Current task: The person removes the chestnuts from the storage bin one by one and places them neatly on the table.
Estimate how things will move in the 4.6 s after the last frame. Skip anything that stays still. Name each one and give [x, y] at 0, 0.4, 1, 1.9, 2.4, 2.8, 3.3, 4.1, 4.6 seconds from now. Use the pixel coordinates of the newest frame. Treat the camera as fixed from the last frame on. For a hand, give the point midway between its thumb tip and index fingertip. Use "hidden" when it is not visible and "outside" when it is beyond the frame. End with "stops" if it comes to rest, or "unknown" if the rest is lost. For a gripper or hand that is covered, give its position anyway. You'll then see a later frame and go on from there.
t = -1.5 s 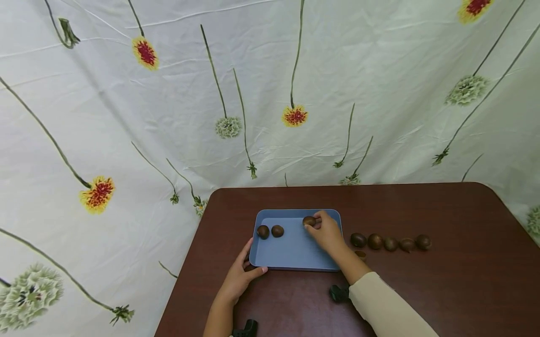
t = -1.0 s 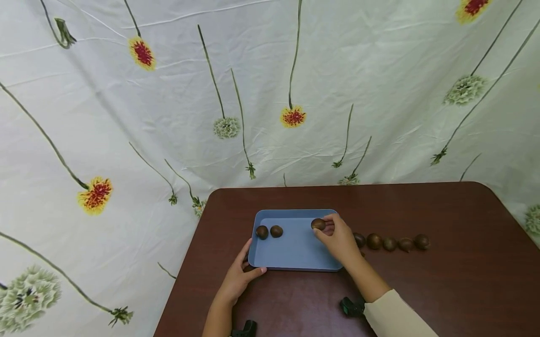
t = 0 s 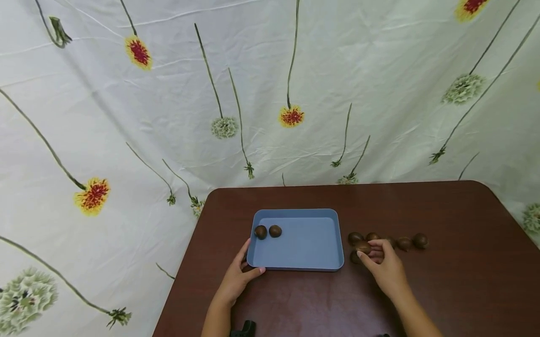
brown chestnut: [363, 248] [375, 253] stops
right hand: [352, 246] [364, 253] [365, 256] [364, 258] [365, 258] [366, 257] [366, 253] [335, 253] [311, 249]

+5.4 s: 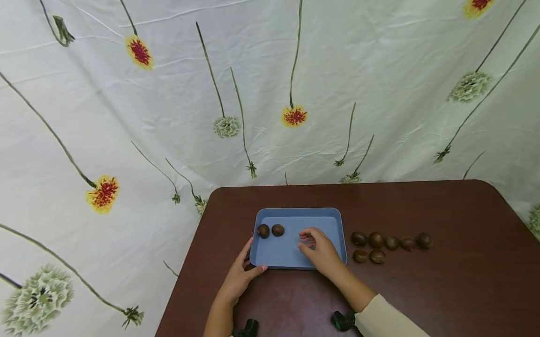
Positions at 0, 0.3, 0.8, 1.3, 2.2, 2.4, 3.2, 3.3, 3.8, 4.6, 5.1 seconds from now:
brown chestnut: [278, 229] [278, 229] [278, 229] [278, 229] [278, 230] [278, 232] [287, 233] [288, 233] [301, 237] [335, 241] [359, 246]
right hand: [287, 239] [281, 236] [274, 234] [269, 230] [267, 230] [267, 232] [276, 233] [278, 233] [289, 236] [323, 241] [348, 242]

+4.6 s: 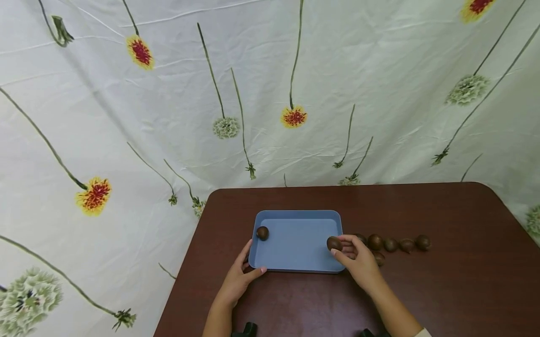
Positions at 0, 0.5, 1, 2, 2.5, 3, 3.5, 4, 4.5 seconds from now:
brown chestnut: [334, 243] [358, 248] [384, 252] [395, 259] stops
right hand: [322, 243] [348, 244] [374, 249] [384, 258] [384, 258] [385, 258] [384, 258] [388, 256] [391, 251]

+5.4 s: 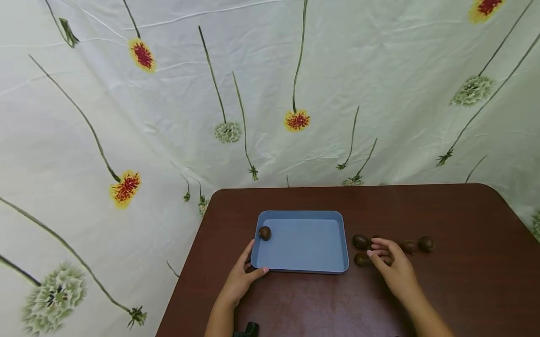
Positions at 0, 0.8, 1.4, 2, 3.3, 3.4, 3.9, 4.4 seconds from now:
brown chestnut: [265, 233] [265, 233] [265, 233] [265, 233] [266, 238] [266, 240] [266, 242] [272, 243]
right hand: [358, 244] [315, 245] [289, 246] [272, 241] [257, 238] [257, 239] [256, 241] [261, 243]

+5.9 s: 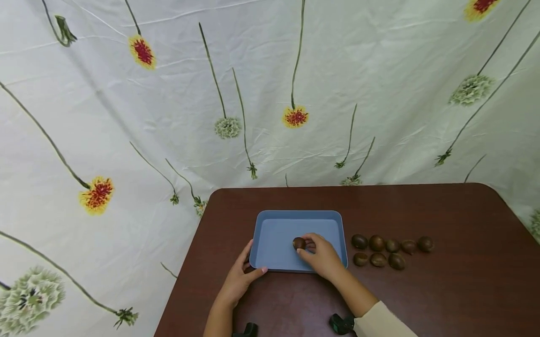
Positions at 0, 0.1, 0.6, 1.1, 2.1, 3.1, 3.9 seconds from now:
brown chestnut: [299, 243] [302, 244] [324, 247] [354, 251] [404, 255] [418, 262] [415, 262]
right hand: [288, 243] [291, 244] [313, 247] [344, 249] [394, 254] [409, 258] [404, 259]

